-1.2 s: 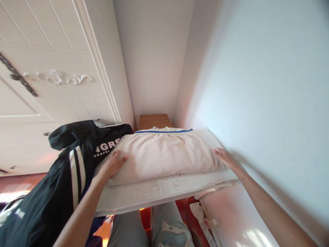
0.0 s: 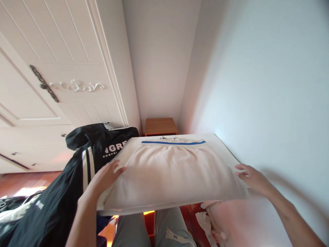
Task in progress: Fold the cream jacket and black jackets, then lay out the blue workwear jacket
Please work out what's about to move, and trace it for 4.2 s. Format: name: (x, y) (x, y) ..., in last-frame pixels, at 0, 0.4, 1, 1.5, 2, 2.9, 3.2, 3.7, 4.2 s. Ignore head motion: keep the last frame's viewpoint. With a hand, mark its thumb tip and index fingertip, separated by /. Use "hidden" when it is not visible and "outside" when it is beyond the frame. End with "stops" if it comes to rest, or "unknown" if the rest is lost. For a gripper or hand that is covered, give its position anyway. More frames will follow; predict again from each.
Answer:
cream jacket with blue stripe: (174, 173) (173, 173) (171, 172) (173, 172) (173, 172) (171, 166) (168, 165) (170, 164) (171, 164)
left hand: (125, 167)/(121, 163) (151, 147)/(144, 140) (150, 142)/(149, 140) (149, 140)/(149, 140) (151, 140)/(147, 140) (155, 141)/(151, 133) (152, 152)/(151, 143) (142, 151)/(142, 144) (138, 152)/(135, 146)
right hand: (234, 174)/(233, 170) (189, 144)/(187, 138) (188, 143)/(187, 143) (188, 139)/(188, 140) (188, 138)/(189, 139) (186, 135)/(185, 133) (174, 149)/(171, 143) (196, 148)/(193, 144) (219, 154)/(220, 151)

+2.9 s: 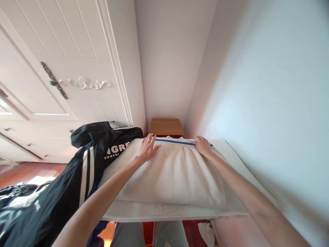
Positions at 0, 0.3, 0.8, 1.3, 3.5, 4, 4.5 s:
cream jacket with blue stripe: (175, 173) (172, 172) (174, 170) (175, 171) (212, 187) (226, 194) (228, 191)
left hand: (159, 145)/(156, 136) (155, 156)/(155, 146) (145, 154)/(145, 146) (141, 155)/(139, 148) (150, 165)/(148, 164) (180, 133)/(179, 134) (185, 130)/(183, 130)
right hand: (194, 140)/(192, 138) (180, 155)/(176, 148) (204, 156)/(200, 150) (231, 165)/(232, 161) (242, 177)/(243, 177) (276, 219)/(271, 212) (274, 212)/(271, 209)

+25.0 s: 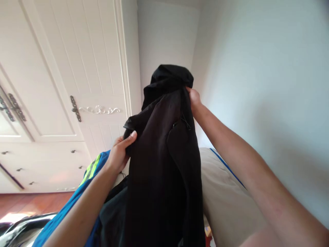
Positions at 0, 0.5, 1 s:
cream jacket with blue stripe: (226, 199) (225, 187) hidden
black jacket with white stripes and lettering: (162, 168) (161, 188) (165, 179)
left hand: (138, 135)/(139, 140) (136, 130)/(135, 132) (158, 140)/(154, 144)

